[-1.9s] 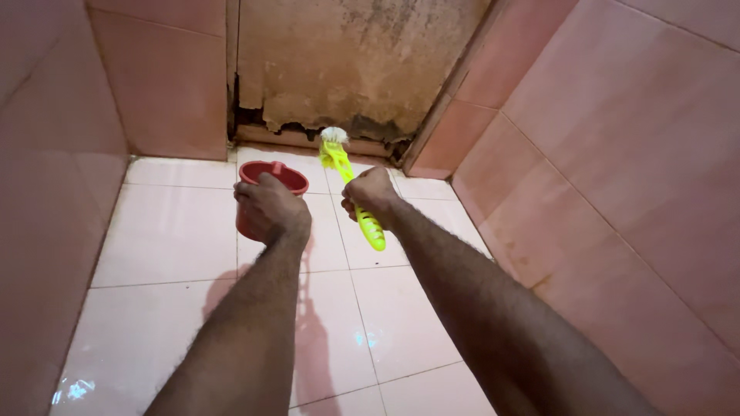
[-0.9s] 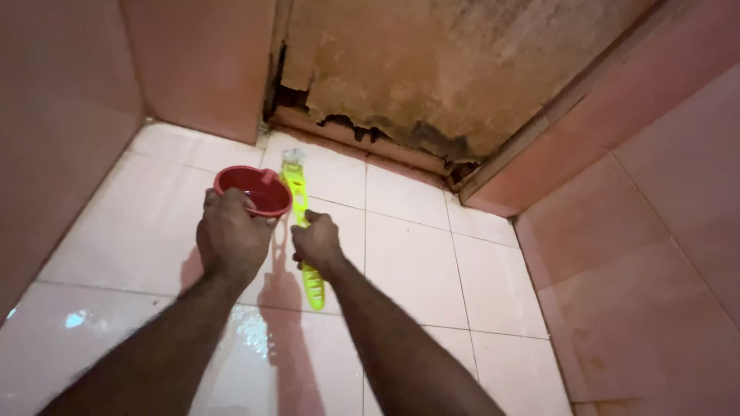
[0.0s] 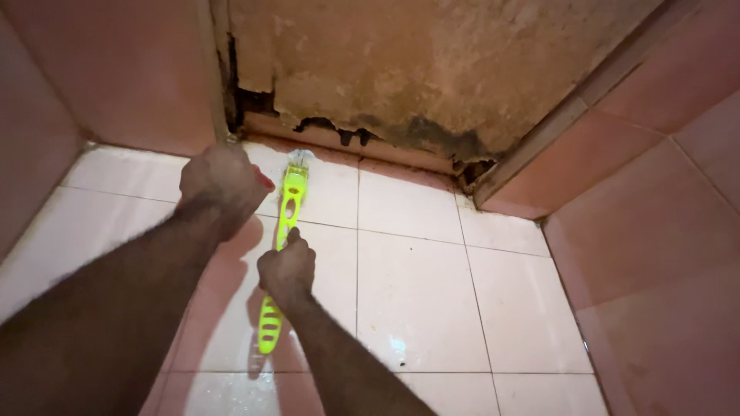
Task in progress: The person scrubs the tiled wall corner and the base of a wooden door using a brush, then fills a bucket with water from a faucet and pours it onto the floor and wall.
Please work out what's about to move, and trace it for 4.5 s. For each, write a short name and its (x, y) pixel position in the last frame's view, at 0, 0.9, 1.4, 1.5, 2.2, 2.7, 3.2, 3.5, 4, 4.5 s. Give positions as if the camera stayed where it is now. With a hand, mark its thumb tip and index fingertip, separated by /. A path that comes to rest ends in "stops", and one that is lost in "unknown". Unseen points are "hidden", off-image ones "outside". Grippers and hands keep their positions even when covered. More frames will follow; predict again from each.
red plastic mug: (261, 185) (353, 161) (313, 147) (302, 147) (264, 161) (258, 159) (276, 162) (296, 165) stops
neon yellow scrub brush: (283, 248) (389, 244) (359, 246) (369, 234) (332, 209) (344, 213) (355, 222) (373, 227) (362, 226) (365, 216)
left hand: (267, 181)/(238, 178) (388, 162)/(375, 157) (333, 149)/(298, 129) (322, 149)/(288, 138) (279, 158)/(251, 143) (269, 158)/(245, 142) (287, 167)/(257, 141) (311, 175)/(279, 148) (311, 174)/(281, 152) (313, 171)/(282, 146)
right hand: (274, 254)/(285, 238) (379, 244)/(401, 233) (357, 256)/(362, 240) (364, 235)/(368, 241) (332, 224)/(340, 207) (340, 229)/(349, 218) (357, 244)/(363, 214) (372, 244)/(381, 221) (366, 249)/(371, 224) (366, 235)/(370, 220)

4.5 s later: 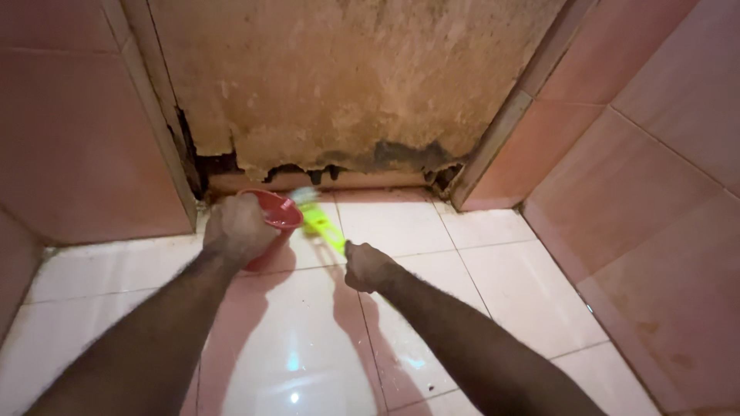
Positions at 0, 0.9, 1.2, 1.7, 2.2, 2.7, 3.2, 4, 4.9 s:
red plastic mug: (273, 226) (236, 229) (234, 230) (254, 235) (285, 230) (327, 235) (367, 226) (371, 225) (334, 226)
neon yellow scrub brush: (349, 252) (309, 266) (304, 264) (345, 267) (354, 262) (380, 266) (425, 265) (430, 270) (431, 283)
left hand: (291, 226)/(254, 211) (247, 231)/(214, 221) (250, 220)/(219, 224) (269, 234)/(235, 221) (303, 231)/(269, 219) (340, 235)/(312, 218) (375, 226)/(355, 205) (378, 224)/(364, 214) (388, 227)/(381, 223)
right hand: (356, 270)/(355, 254) (317, 280)/(313, 256) (319, 282)/(308, 256) (344, 286)/(349, 256) (358, 270)/(361, 266) (381, 283)/(387, 256) (427, 278)/(433, 255) (432, 290)/(436, 268) (431, 297)/(433, 273)

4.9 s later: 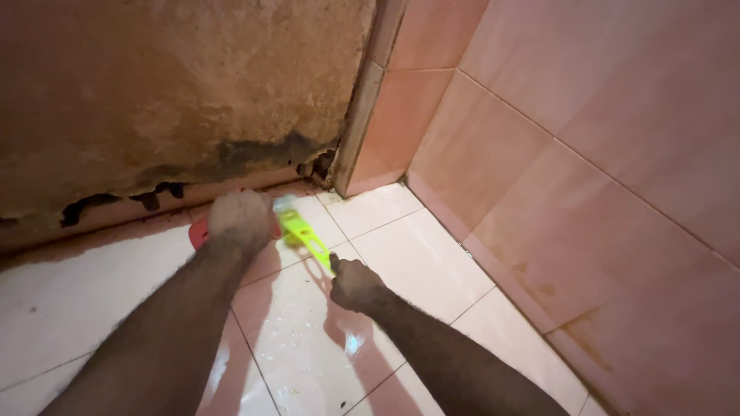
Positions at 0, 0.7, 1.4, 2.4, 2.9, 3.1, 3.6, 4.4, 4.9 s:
red plastic mug: (203, 233) (257, 214) (283, 227) (304, 233) (333, 230) (345, 229) (358, 224) (356, 227) (330, 226)
neon yellow scrub brush: (333, 268) (319, 243) (374, 270) (372, 260) (399, 254) (394, 262) (400, 244) (429, 250) (394, 268)
left hand: (272, 220)/(263, 217) (268, 209)/(235, 203) (284, 222)/(262, 214) (306, 226)/(291, 216) (340, 229)/(315, 220) (345, 227)/(328, 221) (350, 229)/(343, 219) (349, 226)/(343, 220) (346, 229)/(312, 217)
right hand: (335, 283)/(334, 256) (328, 263)/(324, 235) (372, 287)/(381, 256) (371, 277)/(378, 258) (391, 266)/(399, 249) (405, 283)/(399, 255) (403, 260)/(405, 236) (431, 265)/(432, 254) (401, 286)/(395, 255)

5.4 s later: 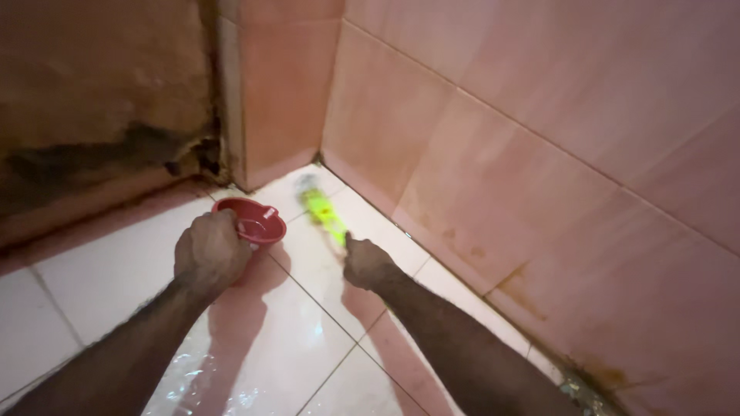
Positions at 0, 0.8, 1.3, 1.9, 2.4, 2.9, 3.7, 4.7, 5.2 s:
red plastic mug: (251, 232) (298, 205) (234, 235) (207, 243) (191, 255) (186, 250) (207, 228) (250, 232) (246, 255)
neon yellow scrub brush: (346, 243) (364, 246) (312, 272) (321, 269) (336, 269) (300, 262) (339, 236) (368, 251) (344, 278)
left hand: (246, 236)/(231, 229) (309, 202)/(288, 198) (236, 226)/(224, 215) (211, 236)/(192, 223) (198, 257)/(180, 232) (188, 250)/(175, 226) (204, 231)/(193, 220) (241, 229)/(232, 221) (248, 254)/(243, 231)
right hand: (352, 261)/(351, 234) (367, 260)/(367, 239) (321, 283)/(317, 262) (325, 285)/(325, 260) (330, 279)/(335, 261) (310, 282)/(302, 254) (349, 251)/(339, 220) (363, 267)/(365, 248) (354, 293)/(340, 261)

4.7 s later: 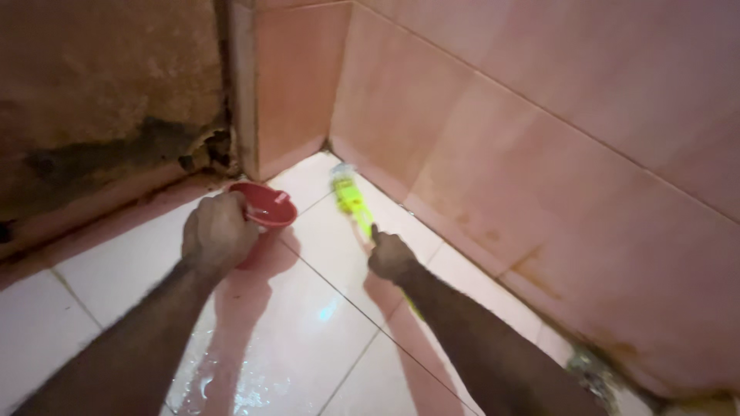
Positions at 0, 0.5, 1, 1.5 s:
red plastic mug: (264, 220) (262, 241) (247, 250) (243, 251)
neon yellow scrub brush: (373, 237) (353, 263) (370, 267) (351, 268)
left hand: (255, 217)/(246, 209) (265, 240)/(258, 218) (253, 244)/(242, 222) (250, 249)/(237, 225)
right hand: (370, 252)/(371, 233) (363, 277)/(349, 246) (372, 281)/(368, 256) (355, 288)/(342, 256)

